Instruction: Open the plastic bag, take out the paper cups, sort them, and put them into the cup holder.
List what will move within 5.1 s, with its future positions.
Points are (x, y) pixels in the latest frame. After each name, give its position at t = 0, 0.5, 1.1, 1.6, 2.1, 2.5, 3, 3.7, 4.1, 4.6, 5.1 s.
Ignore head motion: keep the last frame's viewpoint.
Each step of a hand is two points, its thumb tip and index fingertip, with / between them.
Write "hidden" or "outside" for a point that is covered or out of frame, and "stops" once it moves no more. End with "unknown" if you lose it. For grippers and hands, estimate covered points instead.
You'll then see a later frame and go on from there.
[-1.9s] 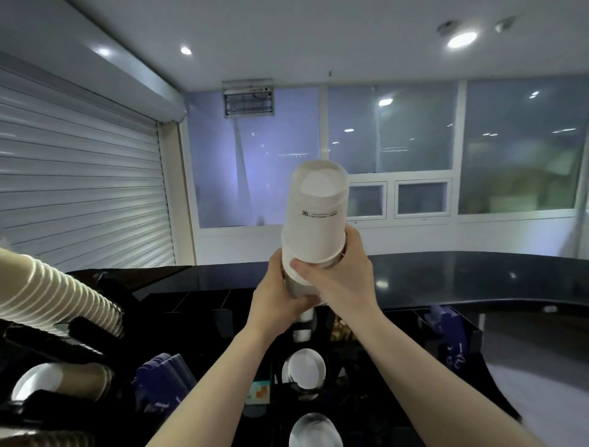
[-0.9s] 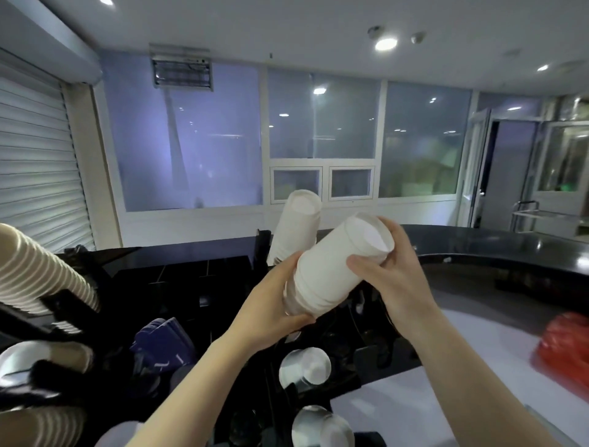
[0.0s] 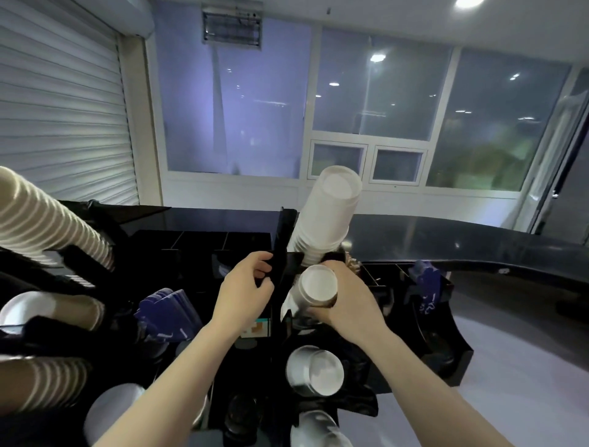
stack of white paper cups: (329, 208) (329, 208) (328, 208) (328, 208) (331, 209) (340, 197) (356, 211) (360, 362) (326, 372) (330, 367) (330, 367)
left hand: (266, 278)/(272, 254) (303, 272)/(285, 232) (321, 259)/(305, 217) (323, 259)/(303, 217) (299, 262)/(307, 232) (304, 253)/(312, 216) (336, 276)/(307, 203) (314, 398)/(305, 330) (277, 390)/(280, 347) (268, 346)/(273, 317) (289, 231)/(289, 223)
right hand: (303, 310)/(316, 270) (337, 248)/(357, 226) (313, 253)/(332, 216) (308, 250)/(332, 211) (307, 245)/(326, 223) (311, 234)/(330, 209) (311, 268)/(336, 210) (349, 392)/(397, 334) (317, 385)/(349, 335) (348, 333)/(352, 315) (339, 245)/(337, 233)

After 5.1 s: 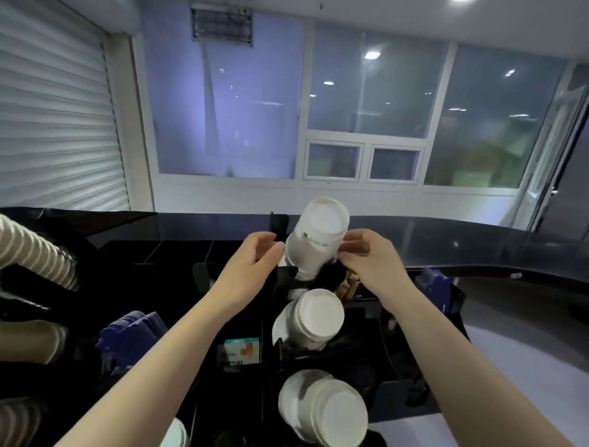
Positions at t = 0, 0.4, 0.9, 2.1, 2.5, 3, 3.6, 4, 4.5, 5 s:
stack of white paper cups: (318, 234) (314, 234) (314, 233) (346, 392) outside outside outside outside stops
left hand: (280, 241)/(280, 231) (300, 263)/(295, 249) (300, 244)/(293, 256) (274, 420)/(269, 380) outside/(284, 436) outside outside outside outside outside
right hand: (339, 255)/(337, 242) (332, 262)/(322, 262) (332, 265)/(337, 262) outside/(394, 367) outside outside outside outside outside outside

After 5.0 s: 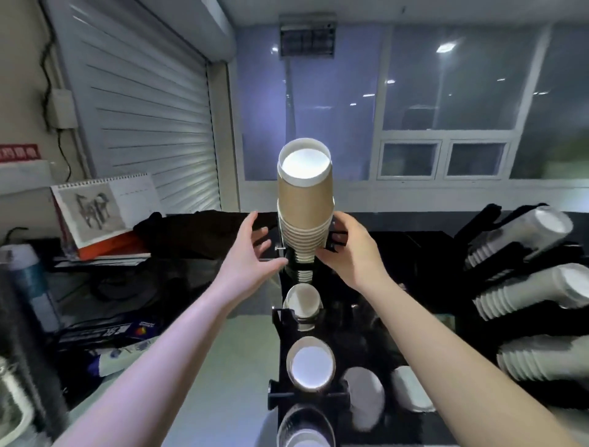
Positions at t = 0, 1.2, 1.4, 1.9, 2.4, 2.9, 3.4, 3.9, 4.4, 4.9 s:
stack of brown paper cups: (306, 189) (301, 171) (299, 155) (271, 230) (305, 258) (306, 276) (304, 285) stops
short stack of brown paper cups: hidden hidden hidden (304, 219) (304, 219) (304, 219) (304, 219) (309, 210) (308, 206) (299, 191)
left hand: (288, 260)/(257, 210) (321, 229)/(314, 198) (309, 211)/(300, 185) (308, 288)/(296, 256) (314, 304)/(303, 259) (273, 302)/(270, 262) (266, 292)/(263, 254) (301, 262)/(294, 229) (295, 258)/(290, 230) (308, 242)/(305, 213)
right hand: (312, 250)/(323, 217) (302, 234)/(301, 193) (309, 224)/(303, 172) (321, 261)/(337, 178) (317, 280)/(299, 210) (299, 285)/(299, 245) (324, 253)/(326, 233) (304, 255)/(316, 227) (293, 251)/(312, 223) (306, 230)/(309, 192)

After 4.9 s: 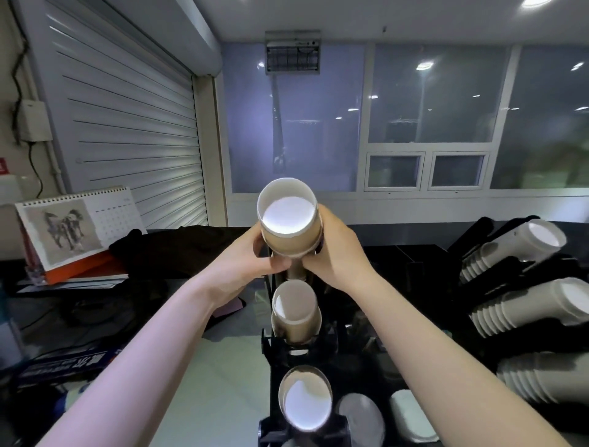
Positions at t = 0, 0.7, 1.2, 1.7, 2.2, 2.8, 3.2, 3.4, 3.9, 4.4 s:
short stack of brown paper cups: (290, 218) (274, 300) (289, 305) (288, 316) (290, 306) (291, 291) (293, 230) (294, 209) (293, 238) (293, 239)
left hand: (299, 264)/(294, 231) (295, 329)/(280, 286) (302, 337)/(282, 291) (286, 343)/(284, 297) (275, 334)/(287, 304) (276, 323)/(278, 303) (290, 282)/(297, 248) (287, 251)/(293, 225) (275, 273)/(295, 247) (266, 267)/(256, 232)
right hand: (297, 250)/(299, 209) (286, 329)/(301, 273) (295, 334)/(309, 290) (287, 338)/(295, 279) (287, 334)/(304, 284) (278, 330)/(292, 306) (281, 281)/(312, 214) (289, 236)/(312, 186) (291, 258)/(302, 219) (303, 261)/(313, 228)

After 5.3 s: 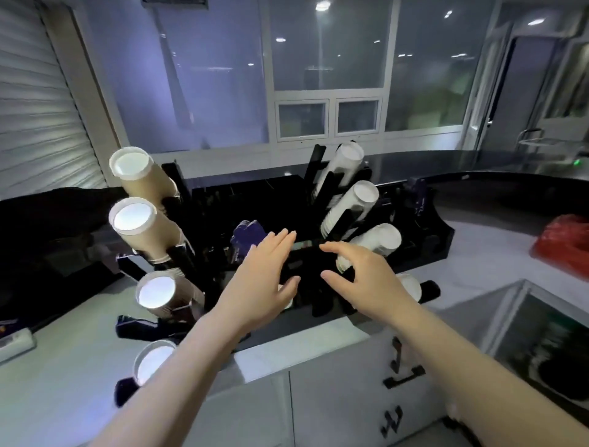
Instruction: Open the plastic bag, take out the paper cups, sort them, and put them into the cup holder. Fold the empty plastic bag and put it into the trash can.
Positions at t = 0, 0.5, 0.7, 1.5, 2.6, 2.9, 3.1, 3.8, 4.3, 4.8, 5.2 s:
left hand: (300, 272)/(295, 225) (513, 304)/(500, 262) outside/(578, 275) outside outside outside outside outside outside outside outside
right hand: (321, 269)/(316, 243) (534, 289)/(523, 268) outside outside outside outside outside outside outside outside outside

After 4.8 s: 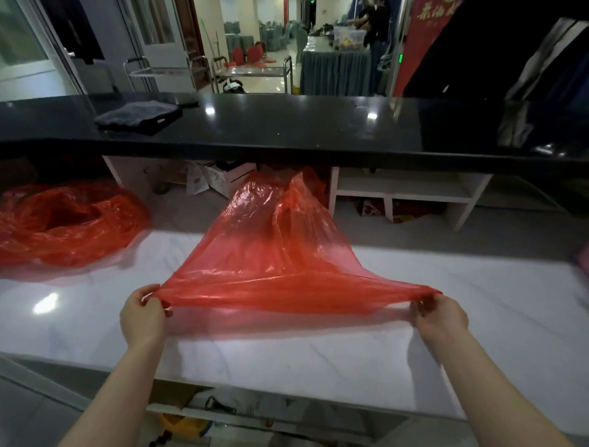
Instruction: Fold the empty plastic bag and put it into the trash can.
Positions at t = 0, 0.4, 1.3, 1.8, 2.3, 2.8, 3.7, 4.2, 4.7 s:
red plastic bag: (281, 255) (292, 256) (303, 278) (302, 279) (294, 293) (270, 290) (274, 293) (270, 280) (280, 287)
left hand: (153, 302)/(160, 287) (173, 305)/(179, 274) (211, 328)/(223, 294) (225, 322)/(219, 287) (189, 336)/(208, 307) (215, 366)/(212, 320) (229, 260)/(229, 229) (230, 198)/(234, 194) (236, 207)/(234, 214)
right hand: (426, 302)/(426, 291) (444, 302)/(448, 285) (390, 322)/(383, 315) (405, 332)/(394, 312) (449, 370)/(435, 353) (353, 390)/(360, 348) (335, 257)/(337, 245) (311, 202)/(321, 193) (348, 218)/(349, 216)

